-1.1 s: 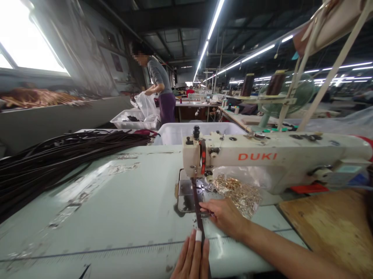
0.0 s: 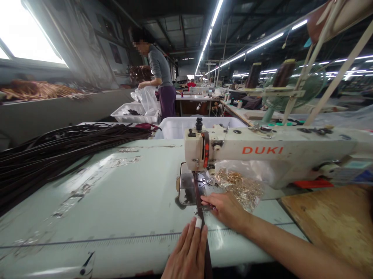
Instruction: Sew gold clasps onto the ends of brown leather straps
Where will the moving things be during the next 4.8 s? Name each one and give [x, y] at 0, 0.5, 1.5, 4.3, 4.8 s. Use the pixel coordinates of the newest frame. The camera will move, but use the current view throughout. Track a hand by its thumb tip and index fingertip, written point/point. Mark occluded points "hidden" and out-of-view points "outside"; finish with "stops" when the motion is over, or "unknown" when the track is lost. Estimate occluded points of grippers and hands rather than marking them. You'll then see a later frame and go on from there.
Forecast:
brown leather strap with gold clasp: [199, 208] [200, 212] [197, 196] hidden hidden
brown leather strap: hidden hidden hidden outside [201, 220]
left hand: [195, 248]/[207, 229] outside/[205, 228] [197, 219]/[203, 218] unknown
right hand: [207, 204]/[200, 199] [207, 205]/[200, 200] [210, 206]/[200, 200] outside outside

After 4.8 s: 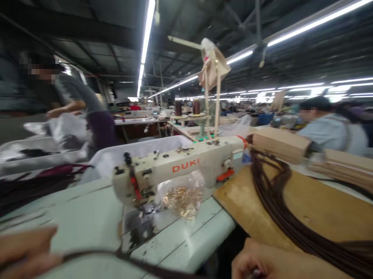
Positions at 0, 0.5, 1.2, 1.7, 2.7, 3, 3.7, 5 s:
brown leather strap: [131, 261] [83, 242] outside [64, 262] outside outside outside [100, 211]
gold clasp: hidden hidden hidden hidden [142, 244] [131, 259] [133, 276] [142, 227]
small thread snips: hidden [171, 237] [166, 233] [163, 235] [157, 239] [147, 260] [155, 263] [150, 224]
right hand: outside [158, 253]/[162, 265] [156, 229]/[162, 241] [172, 197]/[170, 198] [141, 246]/[143, 249] [134, 267]/[136, 263] outside [146, 228]/[142, 232]

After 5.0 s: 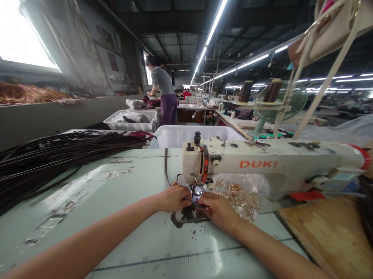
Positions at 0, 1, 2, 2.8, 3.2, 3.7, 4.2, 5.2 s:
brown leather strap: [167, 175] [177, 152] hidden hidden [180, 161] [171, 166] [170, 167] [165, 174]
gold clasp: [195, 205] [195, 195] [194, 198] [191, 199] [193, 198] [196, 197] [197, 196] [198, 190]
small thread snips: [203, 207] hidden [203, 206] [202, 196] [203, 199] [204, 202] [201, 200] hidden
right hand: [199, 208]/[196, 210] [204, 205]/[194, 204] [205, 204]/[197, 203] [202, 198]/[197, 193] [201, 209]/[193, 202] [208, 203]/[200, 198] [204, 201]/[200, 197] [204, 191]/[202, 197]

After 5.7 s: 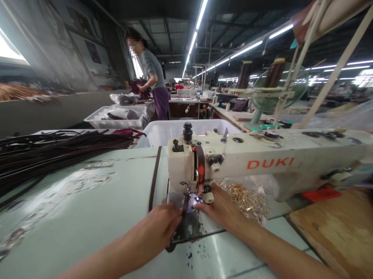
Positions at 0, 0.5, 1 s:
brown leather strap: [152, 198] [117, 227] [134, 224]
left hand: [182, 215]/[184, 227] [180, 243]/[187, 217] [191, 252]/[193, 219]

